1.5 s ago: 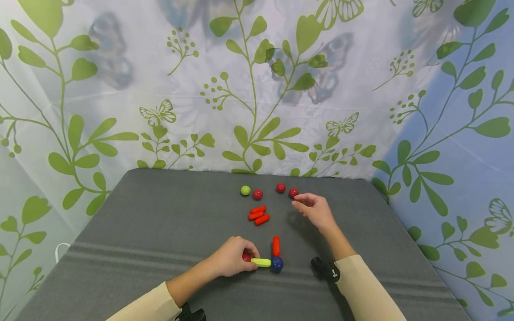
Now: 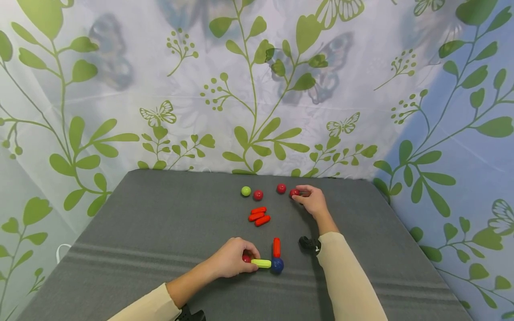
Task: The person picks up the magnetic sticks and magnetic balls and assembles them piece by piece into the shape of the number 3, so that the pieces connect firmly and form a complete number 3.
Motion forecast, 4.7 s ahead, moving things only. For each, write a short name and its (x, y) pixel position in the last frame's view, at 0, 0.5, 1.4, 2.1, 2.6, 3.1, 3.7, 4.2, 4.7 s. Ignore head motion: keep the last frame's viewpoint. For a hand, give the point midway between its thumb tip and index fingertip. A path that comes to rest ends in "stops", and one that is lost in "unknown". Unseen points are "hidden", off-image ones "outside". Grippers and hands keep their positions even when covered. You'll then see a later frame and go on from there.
red magnetic ball: (294, 193) (294, 193) (291, 203) (286, 214) (280, 223) (278, 230) stops
right hand: (299, 193) (298, 193) (296, 203) (290, 214) (285, 224) (283, 231) stops

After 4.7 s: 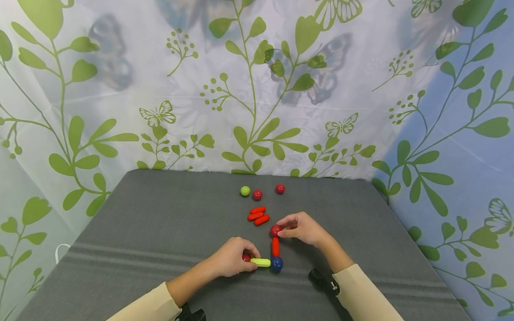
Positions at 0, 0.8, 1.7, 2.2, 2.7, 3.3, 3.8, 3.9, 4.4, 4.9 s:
left hand: (262, 267) (262, 266) (262, 266) (261, 266) (261, 265) (260, 257) (257, 249) (256, 246) (255, 230) (259, 223)
right hand: (281, 232) (280, 233) (280, 233) (280, 233) (280, 233) (283, 234) (284, 239) (284, 241) (280, 247) (277, 247)

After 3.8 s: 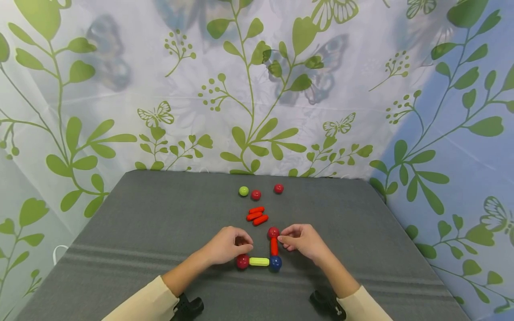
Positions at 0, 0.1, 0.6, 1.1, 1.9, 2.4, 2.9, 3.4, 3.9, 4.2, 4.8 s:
left hand: (256, 249) (254, 246) (254, 230) (258, 222) (264, 221) (265, 220) (266, 223) (267, 224) (268, 222) (268, 222) (272, 223)
right hand: (283, 239) (282, 240) (278, 247) (276, 247) (279, 248) stops

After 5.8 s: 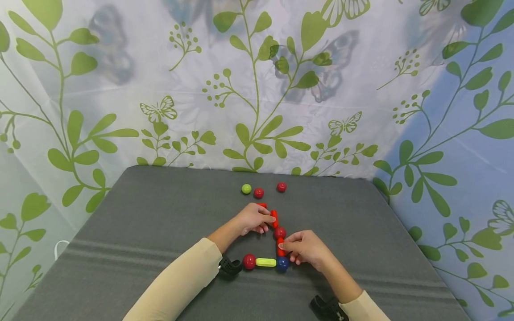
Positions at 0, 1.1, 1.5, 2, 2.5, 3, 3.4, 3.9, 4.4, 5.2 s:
left hand: (279, 220) (279, 220) (278, 223) (279, 221) (279, 223) (275, 221) (267, 209) (268, 193) (266, 190) (263, 193)

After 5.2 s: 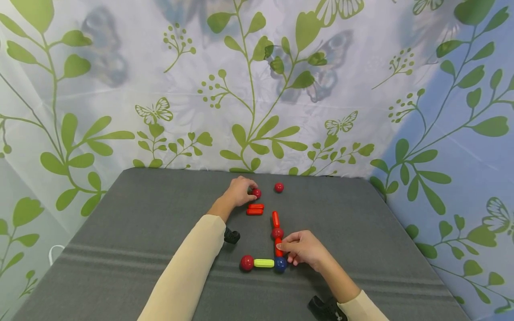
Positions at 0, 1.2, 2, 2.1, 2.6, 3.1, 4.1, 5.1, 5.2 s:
red magnetic ball: (256, 193) (258, 194) (267, 197) (268, 197) (270, 201) (272, 204) (274, 208) stops
left hand: (260, 194) (262, 195) (271, 198) (272, 198) (274, 202) (276, 205) (278, 208) (273, 206) (272, 205)

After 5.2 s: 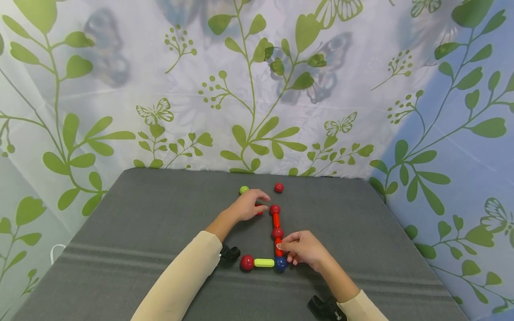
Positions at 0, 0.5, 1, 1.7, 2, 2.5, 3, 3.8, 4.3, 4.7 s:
red magnetic stick: (258, 207) (258, 207) (258, 207) (258, 206) (259, 206) hidden hidden hidden (258, 195) (258, 190)
left hand: (271, 206) (262, 211) (258, 213) (259, 214) (262, 213) stops

